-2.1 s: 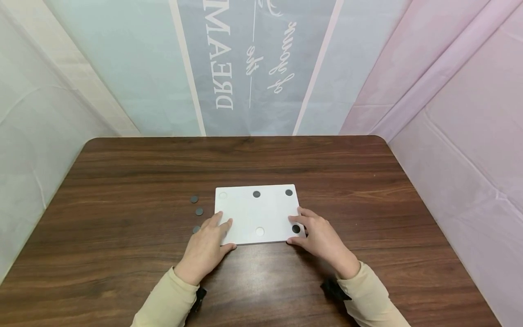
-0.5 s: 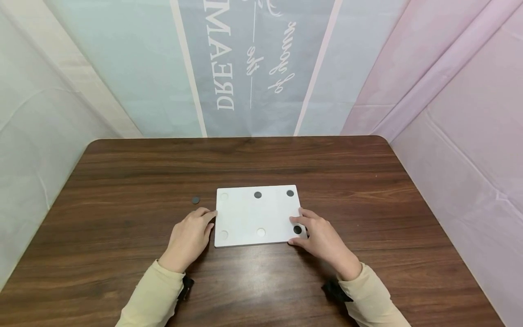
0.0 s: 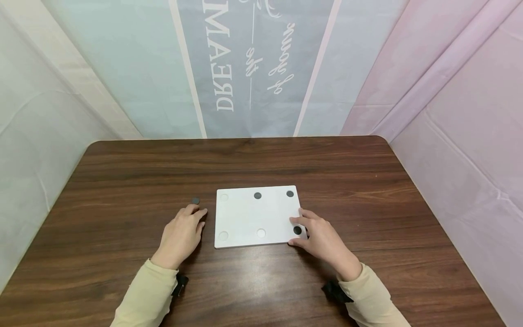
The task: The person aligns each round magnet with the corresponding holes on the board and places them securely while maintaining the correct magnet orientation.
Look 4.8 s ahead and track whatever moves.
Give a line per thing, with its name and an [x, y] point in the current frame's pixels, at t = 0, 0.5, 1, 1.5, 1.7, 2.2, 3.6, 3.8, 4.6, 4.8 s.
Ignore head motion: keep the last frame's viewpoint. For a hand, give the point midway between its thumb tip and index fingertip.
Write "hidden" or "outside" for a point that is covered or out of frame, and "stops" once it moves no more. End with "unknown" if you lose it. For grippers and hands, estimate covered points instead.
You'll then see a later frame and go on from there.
round dark magnet: [195, 201] [195, 201] hidden hidden hidden hidden hidden hidden hidden [213, 199]
left hand: [207, 218] [202, 213] [201, 210] [200, 211] [198, 211] [195, 212] [196, 209] [199, 208] [211, 203] [216, 201]

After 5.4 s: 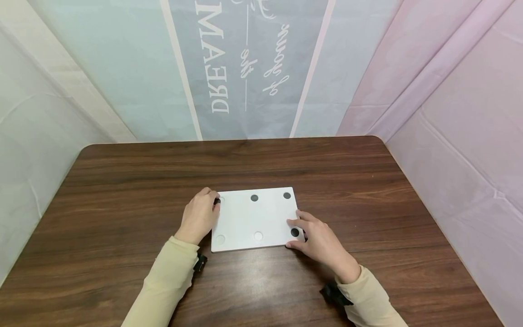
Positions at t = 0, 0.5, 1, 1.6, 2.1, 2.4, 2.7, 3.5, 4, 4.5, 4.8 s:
left hand: [221, 202] [224, 202] [224, 201] [226, 202] [221, 205] [211, 211] [206, 216] [202, 219] [201, 221] [206, 222] [211, 226]

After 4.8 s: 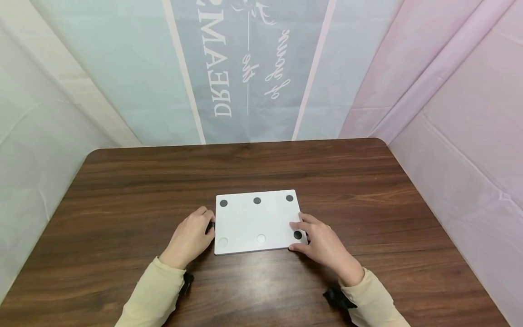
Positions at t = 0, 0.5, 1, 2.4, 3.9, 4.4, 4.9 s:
round dark magnet: [212, 224] [214, 229] [219, 234] [222, 241] stops
left hand: [213, 228] [216, 233] [221, 238] [226, 246] [228, 246] [227, 245] [213, 237]

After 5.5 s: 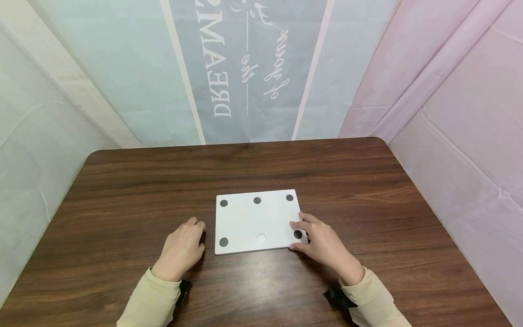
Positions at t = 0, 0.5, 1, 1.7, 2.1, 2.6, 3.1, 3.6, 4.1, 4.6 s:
round dark magnet: hidden hidden hidden [212, 233] [219, 231] [229, 233] [244, 235] [255, 237] [260, 237] [263, 237]
left hand: [203, 242] [201, 241] [202, 241] [214, 238] [221, 235] [231, 237] [247, 238] [258, 240] [263, 241] [267, 242]

